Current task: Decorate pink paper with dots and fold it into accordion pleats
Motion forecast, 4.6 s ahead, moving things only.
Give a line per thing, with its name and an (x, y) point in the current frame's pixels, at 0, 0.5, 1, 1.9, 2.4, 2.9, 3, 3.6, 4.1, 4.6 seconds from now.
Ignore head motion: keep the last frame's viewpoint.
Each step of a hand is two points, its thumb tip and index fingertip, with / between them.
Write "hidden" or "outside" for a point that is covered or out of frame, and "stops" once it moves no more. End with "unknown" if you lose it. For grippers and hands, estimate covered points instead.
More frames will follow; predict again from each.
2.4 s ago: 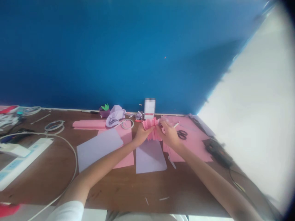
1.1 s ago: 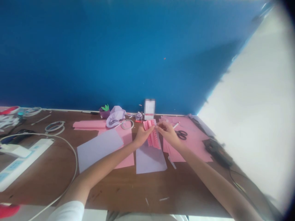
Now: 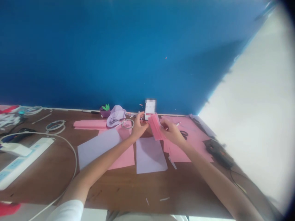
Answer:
pleated pink paper: (156, 127) (153, 132) (149, 129) (153, 125) (153, 126) (155, 129) stops
left hand: (148, 123)/(145, 112) (153, 126)/(150, 128) unknown

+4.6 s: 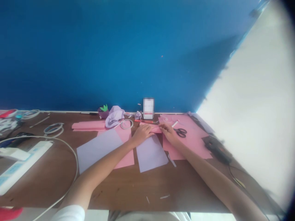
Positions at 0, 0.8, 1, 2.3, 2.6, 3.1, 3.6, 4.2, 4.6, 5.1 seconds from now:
pleated pink paper: (154, 129) (154, 128) (153, 128) (154, 130) (153, 129) (152, 129) (151, 133) (150, 136) stops
left hand: (154, 134)/(155, 128) (152, 130)/(153, 130) (152, 130)/(153, 130) (152, 131)/(151, 130) (150, 129)/(151, 128) (149, 123)/(151, 122) (151, 129)/(146, 133) (152, 129)/(146, 133) (152, 132)/(149, 134) (150, 132)/(149, 134)
right hand: (161, 127)/(159, 127) (161, 130)/(157, 130) (158, 131)/(156, 130) (162, 129)/(158, 128) (162, 127)/(160, 126) (163, 125)/(161, 124) (159, 128)/(157, 128) (158, 130)/(156, 129) (157, 132)/(155, 132) (158, 133)/(156, 133)

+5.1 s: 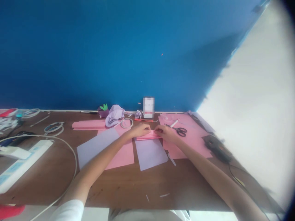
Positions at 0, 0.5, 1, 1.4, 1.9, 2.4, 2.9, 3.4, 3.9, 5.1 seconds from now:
pleated pink paper: (150, 135) (150, 135) (151, 137) (152, 135) (152, 135) (153, 134) (154, 129) stops
left hand: (150, 131)/(149, 133) (151, 130)/(148, 134) (154, 134)/(150, 135) (150, 133)/(149, 135) (155, 136)/(150, 133) (153, 133)/(153, 130) (152, 128)/(153, 127) (152, 128)/(152, 129) (148, 126)/(147, 128) (152, 128)/(154, 123)
right hand: (158, 132)/(155, 132) (158, 130)/(154, 131) (160, 130)/(155, 130) (158, 130)/(155, 129) (157, 132)/(154, 126) (158, 130)/(156, 129) (161, 124)/(160, 124) (161, 125)/(160, 124) (163, 122)/(164, 123) (160, 125)/(159, 125)

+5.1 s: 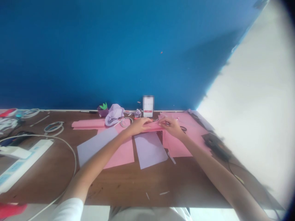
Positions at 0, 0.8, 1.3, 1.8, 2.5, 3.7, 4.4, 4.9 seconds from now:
pleated pink paper: (153, 126) (154, 127) (154, 128) (154, 128) (154, 131) stops
left hand: (152, 127)/(153, 122) (151, 125)/(152, 124) (153, 125)/(154, 125) (150, 123)/(153, 124) (153, 128)/(150, 128) (151, 129)/(148, 132) (151, 127)/(151, 130) (152, 129)/(148, 129)

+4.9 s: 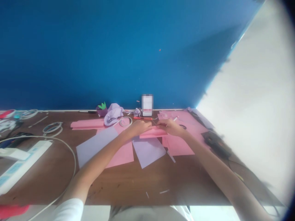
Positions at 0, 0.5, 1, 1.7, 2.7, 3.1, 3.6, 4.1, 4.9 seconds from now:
left hand: (152, 128)/(148, 128) (151, 127)/(152, 124) (150, 129)/(150, 128) (148, 126)/(150, 126) (149, 128)/(150, 127) (149, 129)/(149, 128) (149, 127)/(150, 126) (150, 128)/(152, 126) (148, 127)/(149, 124)
right hand: (159, 126)/(158, 128) (161, 124)/(159, 126) (163, 122)/(160, 121) (160, 126)/(159, 124) (161, 128)/(159, 126) (160, 127)/(159, 126) (161, 127)/(159, 124) (161, 126)/(159, 126) (161, 127)/(160, 123)

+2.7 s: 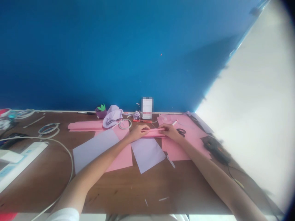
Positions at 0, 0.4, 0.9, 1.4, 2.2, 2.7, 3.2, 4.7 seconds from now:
left hand: (149, 131)/(150, 130) (149, 132)/(149, 131) (149, 131)/(150, 129) (149, 131)/(151, 129) (147, 130)/(148, 127) (147, 128)/(148, 128) (147, 129)/(148, 126) (147, 127)/(147, 125)

